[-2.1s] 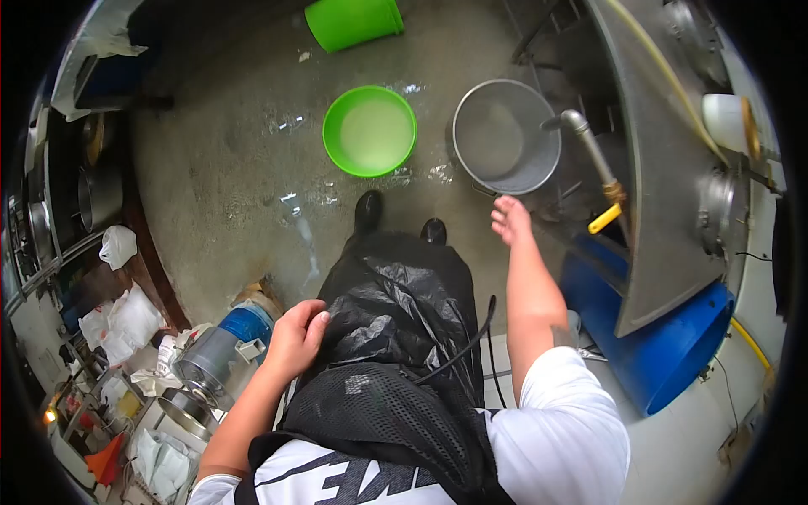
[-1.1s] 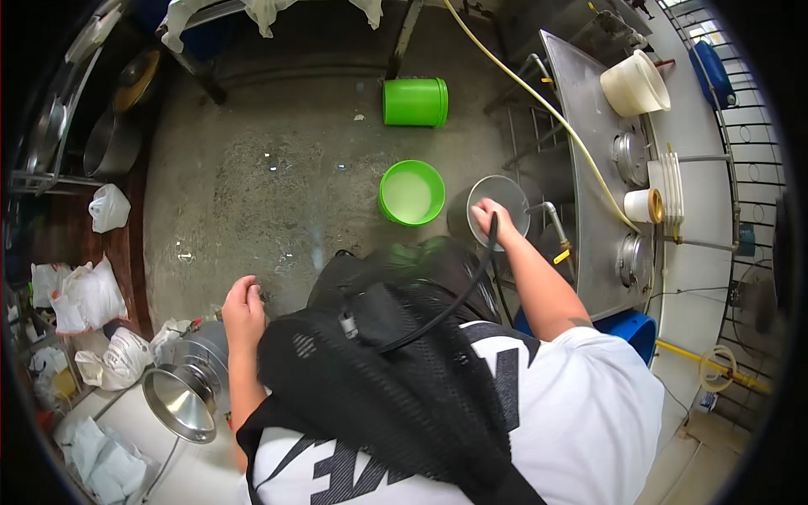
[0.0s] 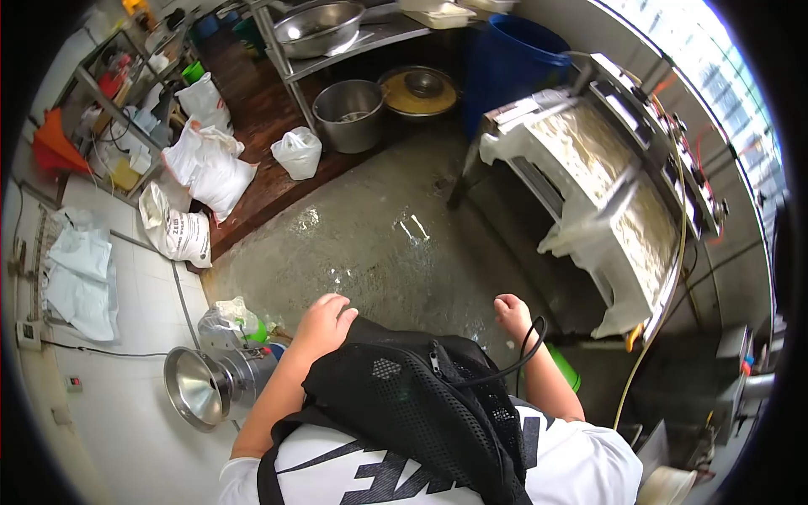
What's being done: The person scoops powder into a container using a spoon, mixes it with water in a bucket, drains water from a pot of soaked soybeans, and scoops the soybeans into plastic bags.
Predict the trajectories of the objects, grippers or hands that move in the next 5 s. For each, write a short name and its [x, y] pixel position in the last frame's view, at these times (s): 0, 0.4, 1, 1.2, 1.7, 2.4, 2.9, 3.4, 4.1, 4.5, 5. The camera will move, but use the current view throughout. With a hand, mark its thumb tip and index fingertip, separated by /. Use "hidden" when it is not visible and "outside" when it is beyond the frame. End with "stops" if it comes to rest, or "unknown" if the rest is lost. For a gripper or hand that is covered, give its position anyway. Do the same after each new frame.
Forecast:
large steel basin: [317, 29] [317, 29] [317, 29] [317, 29] [318, 28] [405, 49] [379, 81] [362, 73] [360, 87] [360, 42] [360, 42]
white plastic bag: hidden [345, 43] [345, 43] [345, 43] [339, 46] hidden hidden [394, 73] [430, 91] [411, 57] [383, 32]
left hand: [355, 312]/[347, 303] [331, 225]/[332, 226] [331, 121]/[326, 125] [330, 110]/[326, 114] [320, 84]/[315, 91] [318, 103]/[316, 109] [331, 86]/[327, 91] [363, 82]/[358, 76] [364, 99]/[363, 100] [387, 54]/[379, 41] [346, 20]/[345, 16]
right hand: [497, 302]/[495, 303] [464, 265]/[467, 265] [454, 166]/[458, 169] [426, 112]/[429, 119] [345, 15]/[346, 23] [460, 50]/[459, 52] [413, 80]/[416, 82] [383, 59]/[380, 69] [439, 72]/[439, 78] [412, 35]/[410, 42] [419, 15]/[419, 9]

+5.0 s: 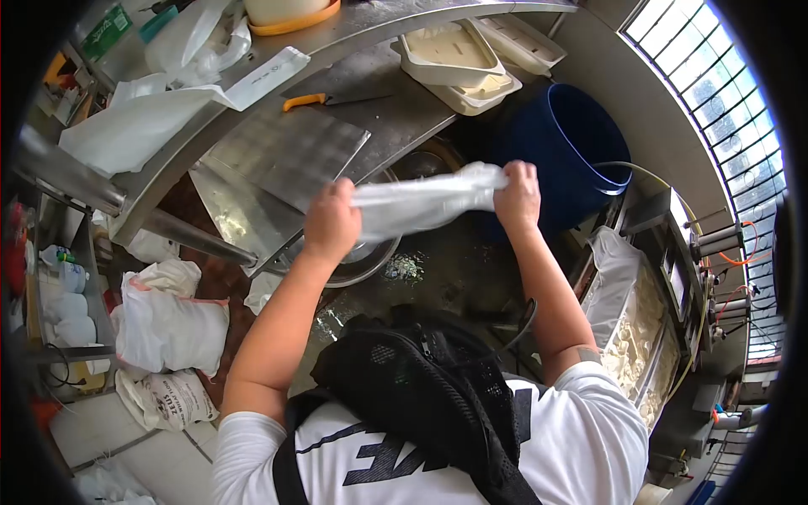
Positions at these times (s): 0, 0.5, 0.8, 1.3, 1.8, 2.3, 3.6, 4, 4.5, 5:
white plastic bag: [423, 203] [365, 253] [385, 210] [284, 129] [273, 180] [282, 161] stops
small steel strainer bowl: [423, 165] [423, 165] [423, 165] [423, 165] [423, 165] [423, 165] [450, 149] [435, 178] [422, 170] [443, 170]
left hand: [354, 203]/[349, 188] [292, 254]/[287, 244] [335, 232]/[333, 223] [255, 169]/[230, 163] [222, 184]/[204, 186] [347, 172]/[332, 155] [360, 157]/[349, 144] [358, 157]/[346, 145] [358, 158]/[346, 144] [364, 154]/[349, 141]
right hand: [504, 185]/[507, 169] [425, 217]/[419, 201] [433, 159]/[427, 156] [340, 94]/[343, 75] [305, 112]/[305, 98] [434, 200]/[435, 202] [458, 160]/[457, 149] [445, 190]/[450, 184] [436, 186]/[436, 190] [457, 190]/[454, 191]

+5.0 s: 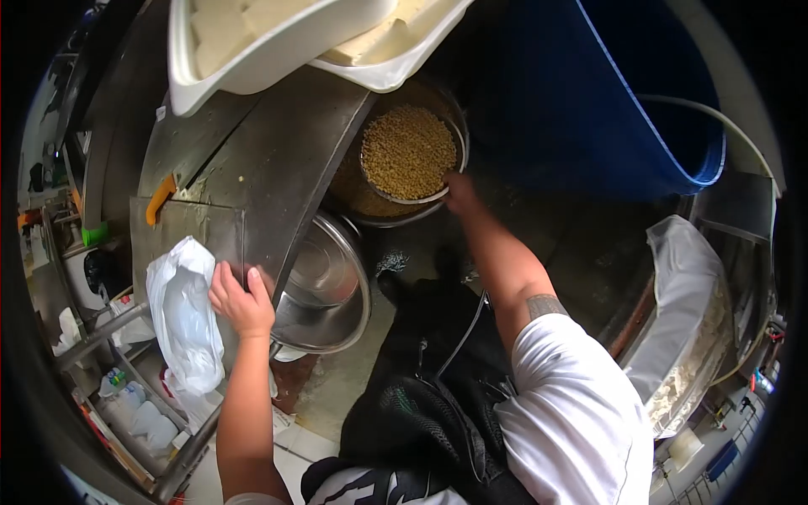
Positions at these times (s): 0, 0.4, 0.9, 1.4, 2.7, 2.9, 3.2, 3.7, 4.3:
white plastic bag: [184, 316] [184, 316] [186, 290] [195, 378] [171, 321] stops
small steel strainer bowl: [408, 154] [455, 201] [247, 321] hidden [441, 181] [415, 126] [409, 148] [394, 165] [375, 162]
left hand: [252, 271]/[224, 262] [248, 300]/[231, 286] [157, 349]/[154, 337] [152, 434]/[154, 419] [299, 274]/[255, 240] [292, 272]/[252, 241] [289, 271]/[254, 239] [293, 273]/[254, 239] [286, 275]/[247, 242]
right hand: [442, 174]/[439, 171] [504, 243]/[497, 226] [290, 342]/[279, 323] [162, 360]/[147, 338] [470, 202]/[479, 165] [442, 139]/[433, 113] [419, 149]/[416, 137] [416, 165]/[422, 166] [402, 178]/[403, 178]

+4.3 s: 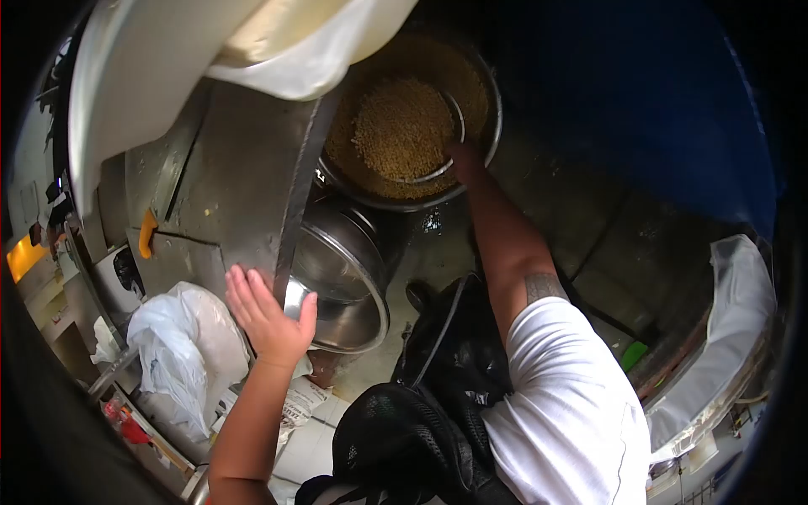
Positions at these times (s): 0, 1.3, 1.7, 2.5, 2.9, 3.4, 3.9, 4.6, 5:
white plastic bag: [184, 353] [257, 372] [229, 411] [220, 372] [221, 381] [200, 371] stops
small steel strainer bowl: [407, 130] [200, 434] [193, 439] [188, 399] [187, 353] [509, 189] [471, 155] [436, 127] [416, 125]
left hand: [306, 296]/[250, 269] [166, 404]/[155, 386] [166, 483]/[158, 461] [159, 455]/[152, 437] [193, 493]/[180, 496] [329, 267]/[252, 230] [322, 256]/[259, 218] stops
right hand: [441, 148]/[443, 147] [209, 439]/[207, 431] [174, 439]/[156, 424] [155, 480]/[141, 466] [290, 411]/[241, 308] [539, 213]/[537, 200] [451, 46]/[437, 21] [468, 137]/[466, 135] [455, 144]/[456, 141]

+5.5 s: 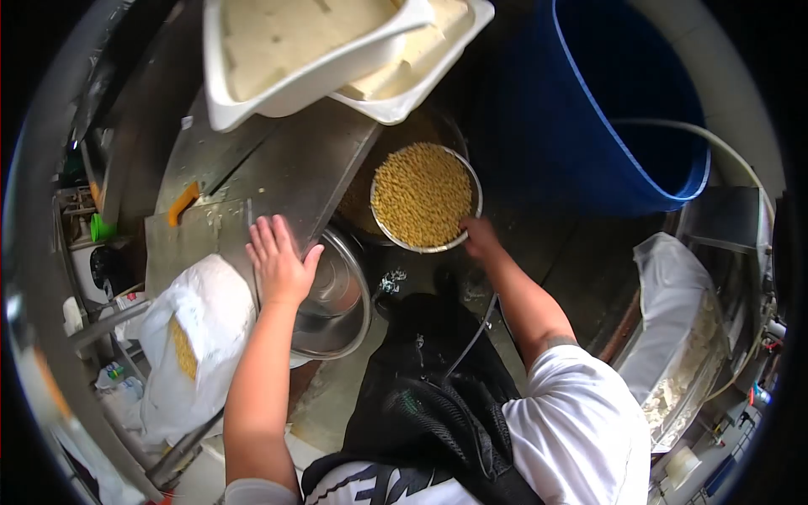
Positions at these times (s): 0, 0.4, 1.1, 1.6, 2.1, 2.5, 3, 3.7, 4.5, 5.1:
white plastic bag: [193, 346] [193, 346] [239, 367] [218, 349] [209, 341] [207, 333] [193, 327] stops
small steel strainer bowl: [425, 197] [417, 241] [183, 399] [171, 395] [157, 390] [143, 384] [420, 245] [445, 197] [413, 191] [446, 201]
left hand: [317, 248]/[274, 217] [204, 395]/[175, 379] [143, 432]/[140, 418] [137, 433]/[131, 422] [135, 432]/[127, 421] [146, 412]/[132, 397] [182, 431]/[173, 428] [331, 247]/[287, 216] [335, 249]/[294, 214] [328, 256]/[285, 225]
right hand: [459, 222]/[456, 214] [479, 296]/[466, 268] [188, 369]/[189, 354] [177, 308]/[174, 281] [147, 375]/[132, 356] [155, 324]/[119, 301] [474, 279]/[470, 252] [462, 200]/[475, 185] [431, 209]/[433, 200] [482, 226]/[479, 214]

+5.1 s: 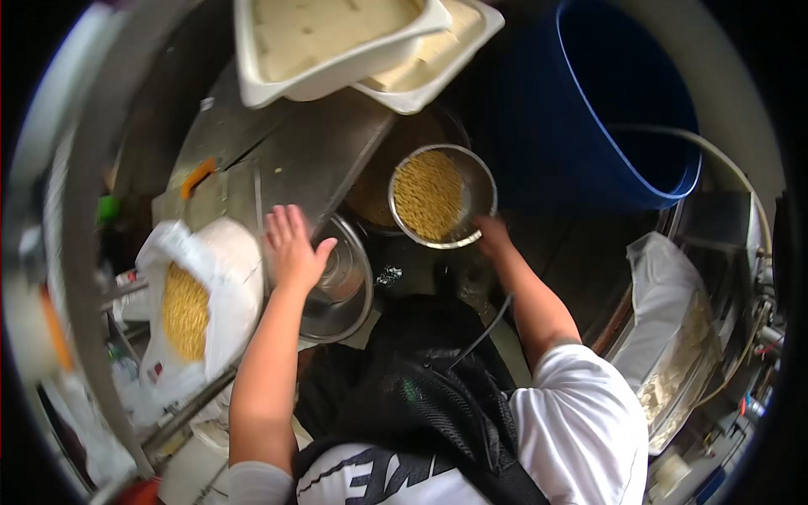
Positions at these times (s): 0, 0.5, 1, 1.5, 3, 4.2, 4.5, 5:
white plastic bag: [196, 307] [212, 299] [235, 319] [215, 303] [223, 283] [251, 288] [245, 300] [253, 284]
small steel strainer bowl: [442, 196] [271, 352] [169, 386] hidden [308, 359] [308, 359] hidden hidden
left hand: [329, 238]/[291, 207] [149, 393]/[130, 398] [138, 396]/[136, 391] [133, 401]/[126, 389] [143, 383]/[145, 382] [160, 337]/[161, 326] [149, 363]/[137, 349] [173, 347]/[157, 333]
right hand: [474, 220]/[473, 209] [410, 303]/[392, 263] [182, 289]/[172, 264] [151, 339]/[153, 329] [161, 265]/[163, 230] [111, 346]/[100, 334] [165, 358]/[169, 343] [177, 351]/[186, 333]

